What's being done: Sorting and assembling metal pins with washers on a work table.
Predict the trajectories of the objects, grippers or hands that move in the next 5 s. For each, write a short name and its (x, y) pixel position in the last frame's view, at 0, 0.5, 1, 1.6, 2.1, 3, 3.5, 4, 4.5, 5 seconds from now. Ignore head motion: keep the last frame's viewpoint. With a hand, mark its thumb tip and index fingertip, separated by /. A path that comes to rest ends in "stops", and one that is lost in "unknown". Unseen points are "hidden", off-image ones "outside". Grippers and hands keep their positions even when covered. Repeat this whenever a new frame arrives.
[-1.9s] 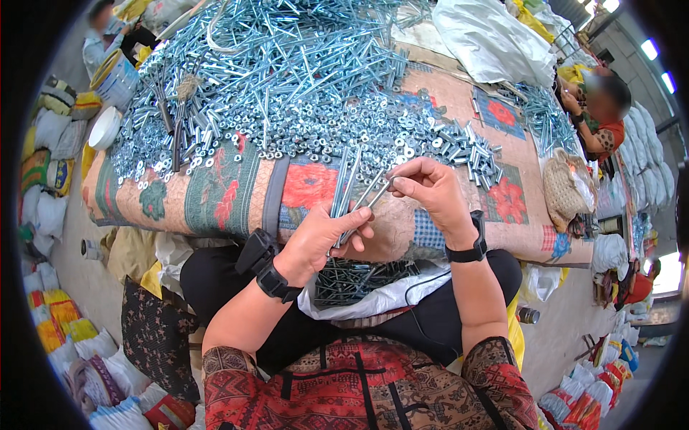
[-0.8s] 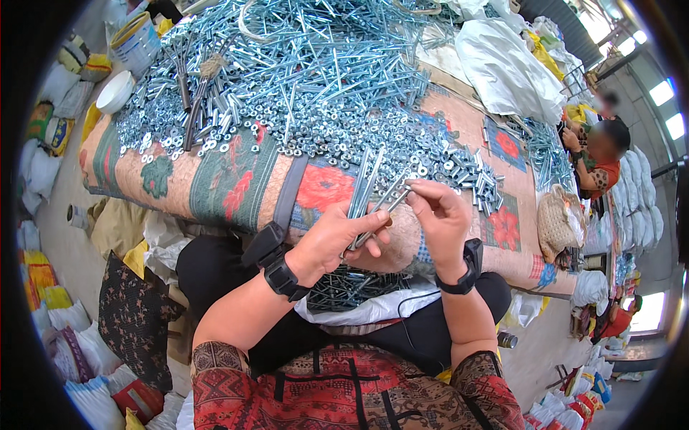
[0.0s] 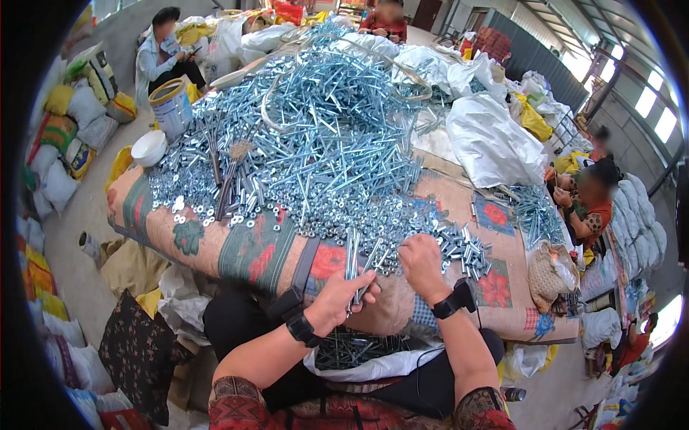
bunch of long metal pins: (355, 267) (369, 273) (375, 271) (383, 287) (373, 278) (367, 265) (370, 272) (376, 278) (364, 272) (363, 269)
long metal pin: (388, 281) (390, 281) (391, 288) (422, 279) (416, 274) (408, 263) (410, 268) (413, 268) hidden hidden
left hand: (371, 271)/(369, 278) (384, 284)/(384, 290) (386, 278)/(393, 287) (401, 293)/(402, 301) (389, 288)/(389, 290) (383, 279)/(381, 280) (384, 284)/(382, 286) (383, 287)/(381, 290) (376, 280)/(375, 284) (379, 277)/(384, 285)
right hand: (403, 256)/(404, 253) (409, 266)/(406, 264) (403, 270)/(400, 277) (432, 260)/(425, 267) (409, 279)/(407, 275) (411, 267)/(416, 259) (413, 262)/(406, 258) (393, 277)/(393, 277) (437, 253)/(444, 246) (431, 255)/(425, 246)

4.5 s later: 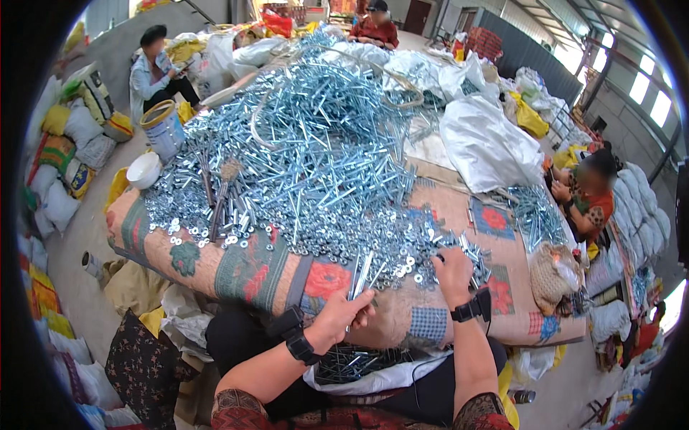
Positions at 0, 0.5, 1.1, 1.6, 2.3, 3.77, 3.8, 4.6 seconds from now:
bunch of long metal pins: (358, 283) (357, 280) (365, 289) (348, 283) (347, 281) (332, 268) (332, 269) (364, 286)
long metal pin: hidden (383, 277) (385, 301) (367, 277) (367, 276) hidden hidden (387, 300)
left hand: (371, 291)/(371, 294) (374, 288)/(379, 295) (379, 289)/(388, 297) (361, 283)/(366, 291) (361, 283)/(365, 291) (354, 271)/(352, 271) (355, 273)/(353, 273) (375, 290)/(385, 297)
right hand: (435, 259)/(442, 251) (427, 262)/(420, 254) (412, 278)/(411, 275) (419, 277)/(420, 268) (405, 284)/(408, 278) (389, 261)/(391, 255) (386, 261)/(389, 255) (401, 285)/(401, 278)

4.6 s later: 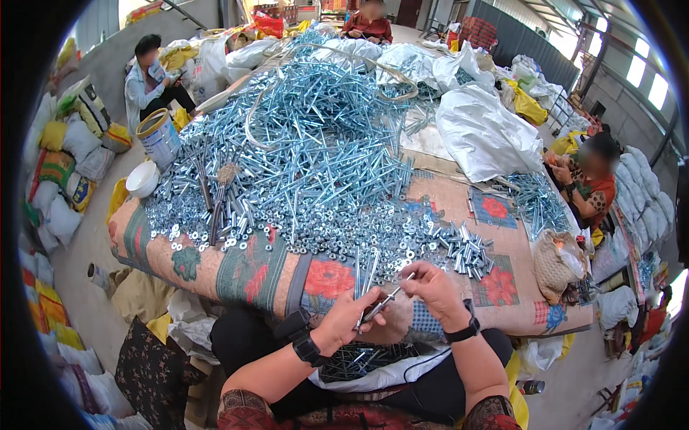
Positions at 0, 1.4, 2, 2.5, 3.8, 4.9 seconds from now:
bunch of long metal pins: (365, 285) (365, 282) (365, 285) (368, 283) (382, 292) (346, 279)
long metal pin: (388, 298) (408, 277) (407, 278) (410, 274) hidden hidden
long metal pin: hidden hidden hidden hidden (402, 284) (366, 277)
left hand: (376, 289)/(386, 295) (382, 295)/(382, 294) (380, 296)/(381, 299) (383, 296)/(381, 301) (391, 303)/(397, 309) (360, 281)/(365, 290)
right hand: (402, 282)/(402, 275) (410, 270)/(408, 267) (410, 270)/(406, 267) (398, 284)/(395, 277) (428, 262)/(423, 258) (429, 274)/(430, 267)

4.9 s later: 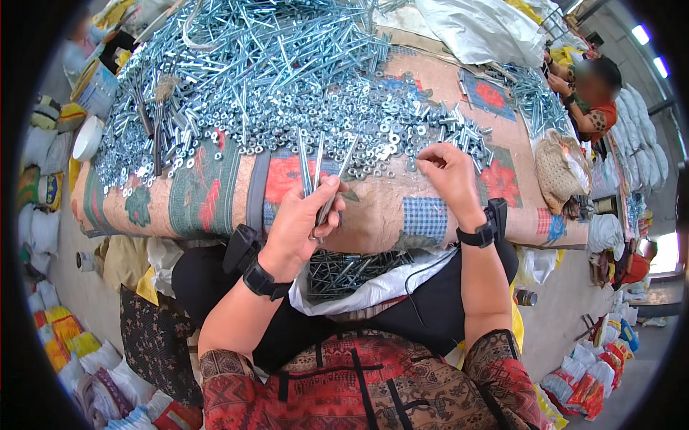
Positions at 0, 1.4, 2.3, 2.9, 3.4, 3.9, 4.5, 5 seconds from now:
bunch of long metal pins: (315, 181) (319, 177) (343, 197) (352, 199) (346, 192) (344, 184) stops
long metal pin: (340, 175) hidden (373, 193) (400, 180) (401, 178) (396, 178) stops
left hand: (334, 181)/(341, 192) (343, 183)/(348, 188) (361, 196)/(366, 206) (369, 206)/(379, 220) (366, 202)/(373, 212) (363, 199)/(363, 202) stops
right hand: (419, 167)/(420, 160) (378, 176)/(374, 166) (405, 161)/(401, 156) (402, 165)/(390, 180) (405, 162)/(393, 169) (405, 161)/(400, 166) (400, 170)/(394, 162) (398, 166)/(392, 162)

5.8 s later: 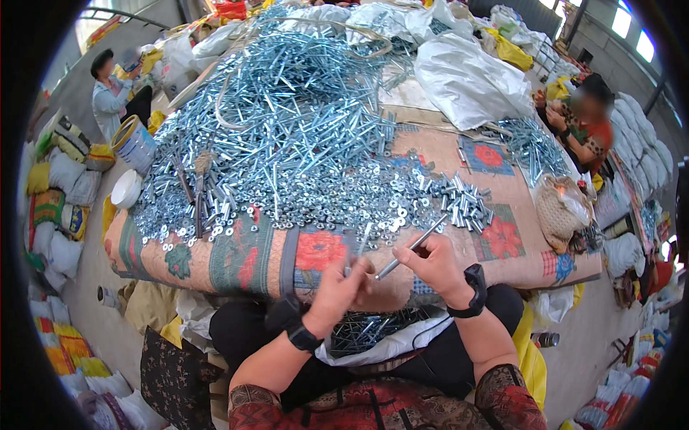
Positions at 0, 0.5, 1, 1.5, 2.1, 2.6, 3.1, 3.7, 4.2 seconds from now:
bunch of long metal pins: (355, 256) (343, 241) (354, 253) (359, 254) (356, 255) (340, 248) (336, 251) (344, 251) (336, 246)
long metal pin: hidden (354, 235) (373, 243) (393, 251) (392, 252) (364, 245) (347, 247) (375, 246) hidden
left hand: (365, 259)/(370, 271) (349, 244)/(362, 250) (366, 257)/(379, 260) (380, 265)/(388, 271) (378, 264)/(385, 272) (357, 249)/(362, 258) (342, 243)/(358, 242) (364, 257)/(369, 262) (360, 251)/(367, 256)
right hand: (396, 252)/(402, 257) (453, 195)/(454, 191) (432, 209)/(428, 200) (416, 231)/(404, 224) (409, 237)/(404, 227) (424, 229)/(424, 224) (404, 230)/(408, 226) (401, 220)/(399, 217) (390, 225)/(389, 212)

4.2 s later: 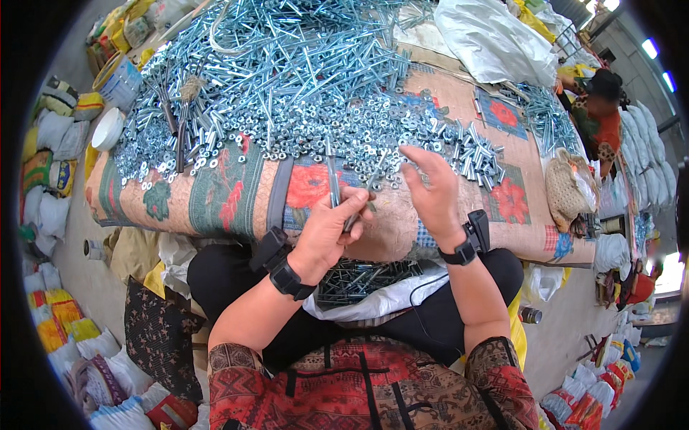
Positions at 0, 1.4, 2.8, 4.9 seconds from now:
long metal pin: hidden (386, 205) (410, 184) hidden
left hand: (365, 197)/(371, 203) (359, 192)/(370, 195) (375, 208)/(373, 214) (354, 195)/(369, 192)
right hand: (401, 172)/(402, 156) (389, 201)/(390, 190) (416, 164)/(406, 165) (433, 168)/(432, 159)

